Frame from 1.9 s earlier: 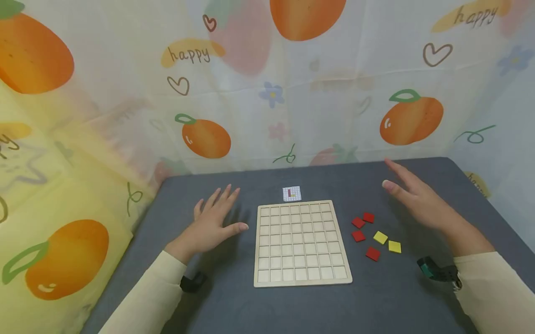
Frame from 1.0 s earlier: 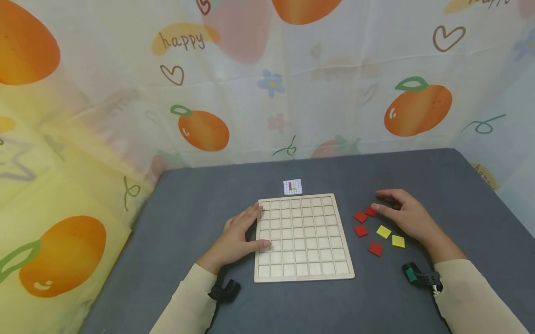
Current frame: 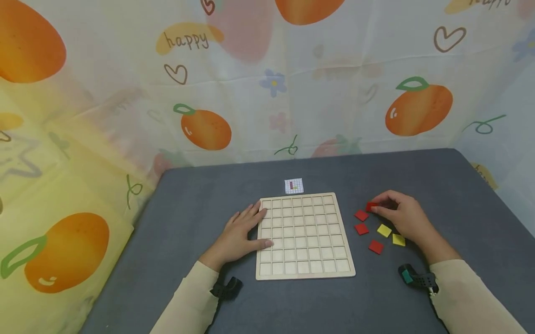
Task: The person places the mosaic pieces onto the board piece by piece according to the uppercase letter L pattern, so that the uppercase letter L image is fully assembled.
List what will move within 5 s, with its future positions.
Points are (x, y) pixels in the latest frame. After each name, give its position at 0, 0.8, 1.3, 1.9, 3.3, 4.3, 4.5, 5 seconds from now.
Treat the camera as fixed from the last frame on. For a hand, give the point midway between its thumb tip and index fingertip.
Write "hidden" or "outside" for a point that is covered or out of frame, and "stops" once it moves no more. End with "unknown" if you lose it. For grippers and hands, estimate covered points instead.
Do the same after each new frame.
red square tile: (371, 206) (331, 207) (302, 203) (287, 211) stops
right hand: (365, 206) (325, 207) (298, 202) (284, 208) (304, 189) (358, 188) (363, 190) (354, 207)

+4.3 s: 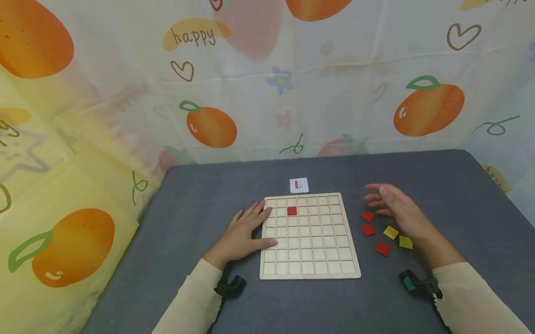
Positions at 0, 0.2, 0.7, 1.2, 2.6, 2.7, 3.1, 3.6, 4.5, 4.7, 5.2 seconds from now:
red square tile: (368, 216) (368, 216) (368, 216) (368, 215) (333, 220) (329, 221) (310, 223) (294, 221) stops
right hand: (365, 189) (370, 190) (361, 208) (359, 214) (326, 219) (322, 219) (304, 221) (289, 219) (287, 221) (285, 221) (296, 204)

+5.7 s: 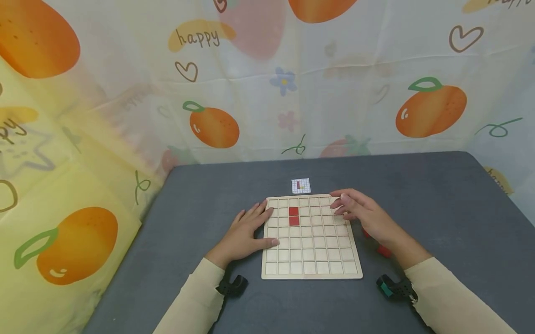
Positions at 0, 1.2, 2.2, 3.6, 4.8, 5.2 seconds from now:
red square tile: (366, 233) (368, 229) (362, 222) (297, 229) stops
right hand: (329, 197) (359, 226) (352, 221) (291, 226) (288, 230) (292, 215)

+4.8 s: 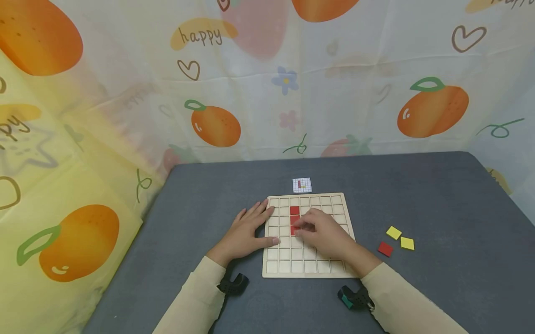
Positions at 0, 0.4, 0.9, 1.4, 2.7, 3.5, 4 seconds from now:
red square tile: (385, 250) (385, 250) (385, 250) (385, 250) (383, 248) (385, 230) (375, 227)
right hand: (289, 229) (293, 215) (319, 209) (355, 204) (373, 243) (374, 231) (365, 227)

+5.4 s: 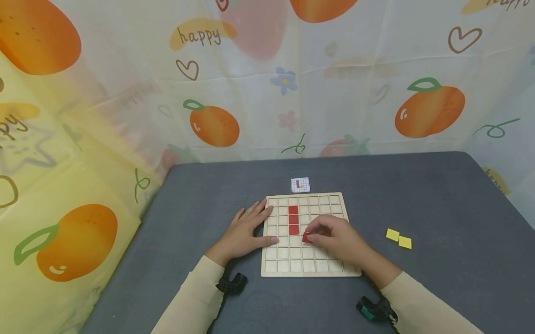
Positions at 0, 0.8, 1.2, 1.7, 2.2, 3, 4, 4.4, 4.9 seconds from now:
red square tile: (308, 238) (294, 239) stops
right hand: (302, 236) (290, 236) (290, 236) (291, 237) (287, 239) (332, 209) (383, 208) (375, 223) (376, 233)

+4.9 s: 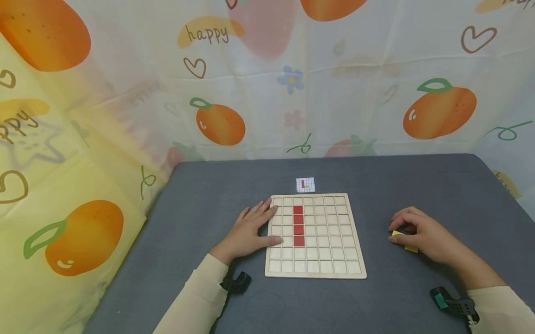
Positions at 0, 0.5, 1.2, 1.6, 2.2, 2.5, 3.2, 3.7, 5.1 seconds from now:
yellow square tile: (397, 235) (395, 228) (376, 228) (352, 234) (323, 240) (317, 240) (311, 240) stops
right hand: (382, 235) (383, 226) (365, 225) (345, 229) (318, 237) (314, 238) (309, 240) (307, 240) (382, 201)

